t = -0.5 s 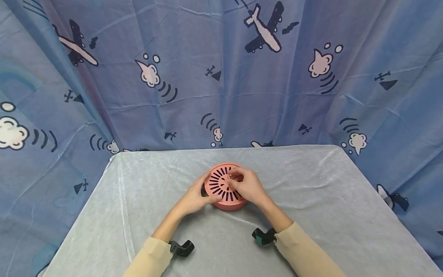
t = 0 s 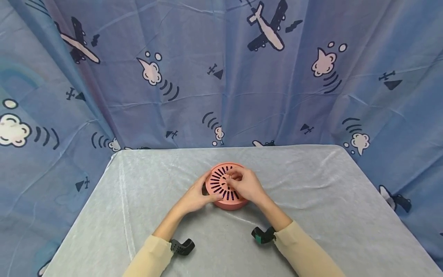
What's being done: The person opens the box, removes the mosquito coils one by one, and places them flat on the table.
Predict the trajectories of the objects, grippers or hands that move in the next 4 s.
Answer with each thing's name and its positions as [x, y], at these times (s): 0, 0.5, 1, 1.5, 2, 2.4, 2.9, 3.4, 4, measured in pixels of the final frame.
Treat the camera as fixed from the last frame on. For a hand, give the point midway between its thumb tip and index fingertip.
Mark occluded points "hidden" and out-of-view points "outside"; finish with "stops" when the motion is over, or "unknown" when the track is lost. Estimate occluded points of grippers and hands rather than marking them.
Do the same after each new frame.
pink slotted round lid: [228, 182] [229, 181] [238, 175] [248, 165] [258, 153] [256, 156] [252, 161] stops
right hand: [233, 176] [235, 174] [244, 168] [255, 158] [264, 146] [261, 149] [258, 154] [263, 154] [247, 161]

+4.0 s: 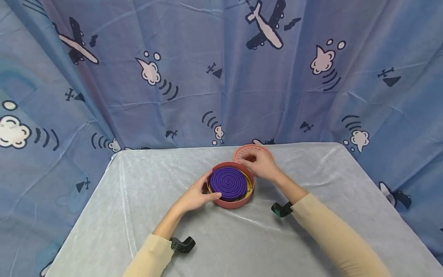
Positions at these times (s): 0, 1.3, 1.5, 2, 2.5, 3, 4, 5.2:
purple mosquito coil: [228, 182] [227, 184] [227, 185] [227, 184] [228, 183] [228, 183] [231, 179] [243, 176]
right hand: [248, 159] [233, 171] [233, 172] [233, 170] [235, 169] [235, 173] [241, 168] [256, 165]

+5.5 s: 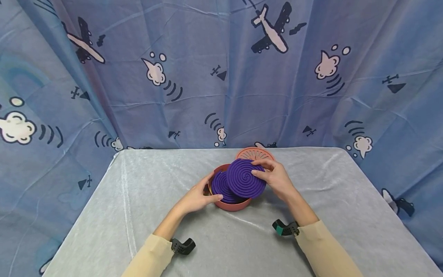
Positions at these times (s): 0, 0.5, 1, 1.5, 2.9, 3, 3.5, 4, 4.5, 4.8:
purple mosquito coil: [246, 178] [251, 175] [255, 172] [263, 168] [283, 161] [285, 161] [294, 160] [297, 165] [298, 171] [297, 173]
right hand: [259, 167] [264, 164] [268, 162] [276, 159] [297, 153] [298, 152] [309, 152] [312, 158] [312, 164] [312, 166]

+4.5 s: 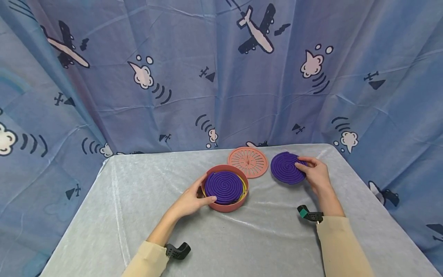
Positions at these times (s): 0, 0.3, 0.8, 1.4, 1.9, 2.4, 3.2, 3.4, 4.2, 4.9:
right hand: [302, 160] [302, 162] [300, 165] [305, 166] [311, 167] [300, 162] [277, 160] [272, 161] [258, 167] [245, 174]

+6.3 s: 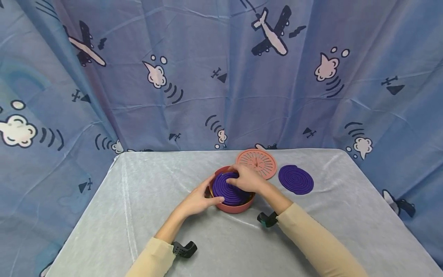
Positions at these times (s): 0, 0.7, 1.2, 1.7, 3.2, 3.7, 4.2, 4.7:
purple mosquito coil: [231, 188] [231, 188] [230, 187] [230, 187] [235, 183] [242, 181] [249, 182] [256, 183]
right hand: [234, 175] [235, 177] [237, 172] [238, 173] [244, 171] [251, 169] [259, 170] [266, 171]

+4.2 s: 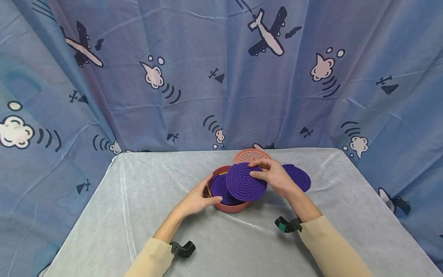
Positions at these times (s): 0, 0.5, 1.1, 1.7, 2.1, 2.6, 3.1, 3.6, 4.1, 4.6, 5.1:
purple mosquito coil: [246, 182] [254, 183] [261, 180] [270, 176] [279, 172] [290, 169] [293, 168] [301, 170] [312, 173] [320, 175] [329, 180]
right hand: [257, 170] [264, 170] [272, 168] [281, 164] [290, 161] [303, 158] [307, 157] [314, 159] [324, 163] [331, 166] [340, 170]

